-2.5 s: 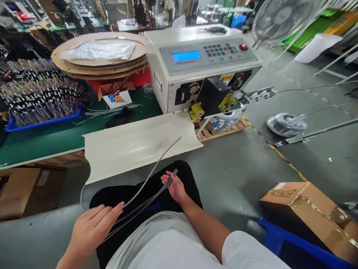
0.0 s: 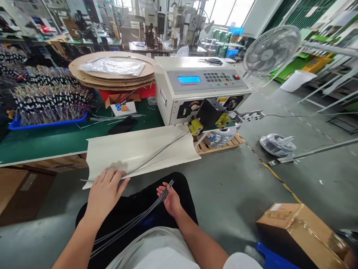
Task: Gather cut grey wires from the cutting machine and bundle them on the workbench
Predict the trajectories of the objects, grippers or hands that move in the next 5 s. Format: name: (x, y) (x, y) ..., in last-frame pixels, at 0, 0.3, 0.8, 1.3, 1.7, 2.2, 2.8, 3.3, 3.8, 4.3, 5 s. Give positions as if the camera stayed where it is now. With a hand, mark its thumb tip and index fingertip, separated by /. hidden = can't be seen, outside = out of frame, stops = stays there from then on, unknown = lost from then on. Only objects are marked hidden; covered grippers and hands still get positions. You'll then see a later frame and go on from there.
bundle of cut grey wires: (136, 221) (137, 219) (130, 223) (130, 225) (128, 223) (134, 220) (131, 221) (137, 219) (128, 224) stops
cut grey wire: (137, 169) (127, 209) hidden hidden hidden hidden hidden hidden hidden hidden hidden
cut grey wire: hidden hidden (142, 157) (142, 157) (142, 157) (142, 157) (140, 166) (127, 222) hidden hidden hidden
left hand: (127, 181)/(124, 173) (109, 220)/(119, 211) (105, 252)/(110, 242) (100, 254)/(106, 239) (73, 259)/(77, 243) (138, 182)/(144, 172) (129, 178)/(126, 167) (107, 243)/(115, 227) (106, 254)/(107, 253) (116, 253)/(120, 242) (70, 260)/(70, 250)

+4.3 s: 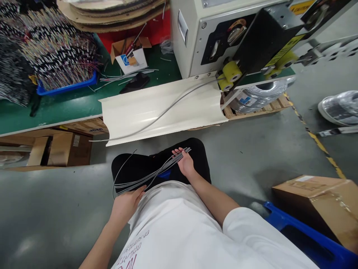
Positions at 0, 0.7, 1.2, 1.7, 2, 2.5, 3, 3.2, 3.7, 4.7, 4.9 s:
bundle of cut grey wires: (151, 176) (150, 176) (159, 174) (153, 176) (155, 174) (152, 175) (149, 177) (149, 178) (148, 177) (157, 171) (157, 171)
cut grey wire: (157, 120) (157, 120) (152, 117) (147, 156) hidden hidden hidden hidden hidden hidden hidden
cut grey wire: hidden hidden hidden hidden hidden (154, 121) (154, 121) (154, 121) (154, 121) (148, 163) (143, 176)
left hand: (142, 192)/(145, 186) (112, 191)/(111, 185) (158, 139)/(160, 125) (139, 159)/(143, 155) (147, 183)/(149, 178) (143, 185)/(144, 179) (106, 192)/(109, 189) (121, 186)/(125, 176) (179, 164)/(177, 163) (142, 167)/(146, 162) (146, 181)/(149, 176)

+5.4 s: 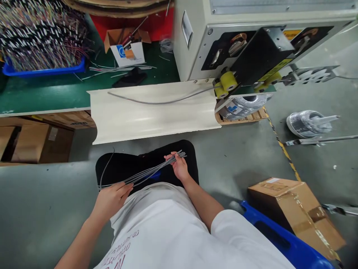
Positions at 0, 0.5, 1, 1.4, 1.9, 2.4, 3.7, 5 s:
cut grey wire: (161, 103) (161, 103) (161, 103) (147, 125) (125, 154) hidden hidden hidden
cut grey wire: hidden hidden hidden hidden hidden (203, 87) (203, 87) (139, 188)

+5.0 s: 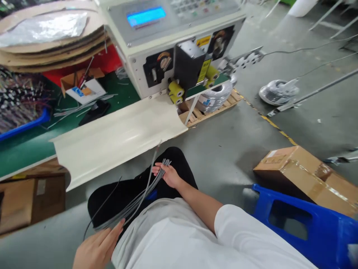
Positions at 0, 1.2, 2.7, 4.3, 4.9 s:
cut grey wire: hidden (117, 154) (118, 207) hidden hidden
left hand: (112, 235)/(121, 222) (89, 238)/(88, 227) (108, 223)/(122, 213) (99, 237)/(98, 233) (125, 158)/(121, 144)
right hand: (161, 165)/(157, 165) (163, 164)/(162, 164) (163, 162)/(159, 163) (152, 171)/(154, 172) (158, 166)/(158, 168)

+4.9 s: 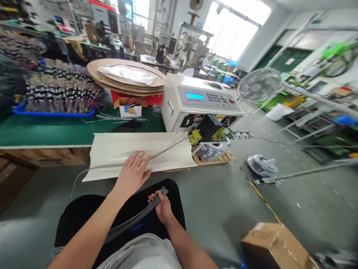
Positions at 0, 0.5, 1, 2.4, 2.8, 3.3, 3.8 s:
bundle of cut grey wires: (128, 223) (143, 214) (134, 216) (126, 219) (123, 223) (125, 221) (132, 217)
cut grey wire: (134, 162) (132, 192) (130, 217) hidden hidden hidden hidden
cut grey wire: hidden hidden (157, 158) (157, 158) (157, 158) (157, 158) (148, 185)

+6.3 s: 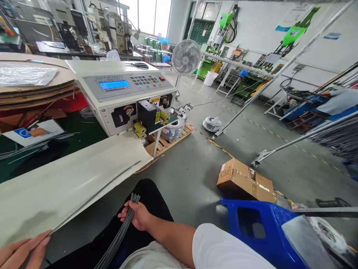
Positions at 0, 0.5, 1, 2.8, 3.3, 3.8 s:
bundle of cut grey wires: (119, 238) (110, 255) outside (116, 243) (111, 248) outside

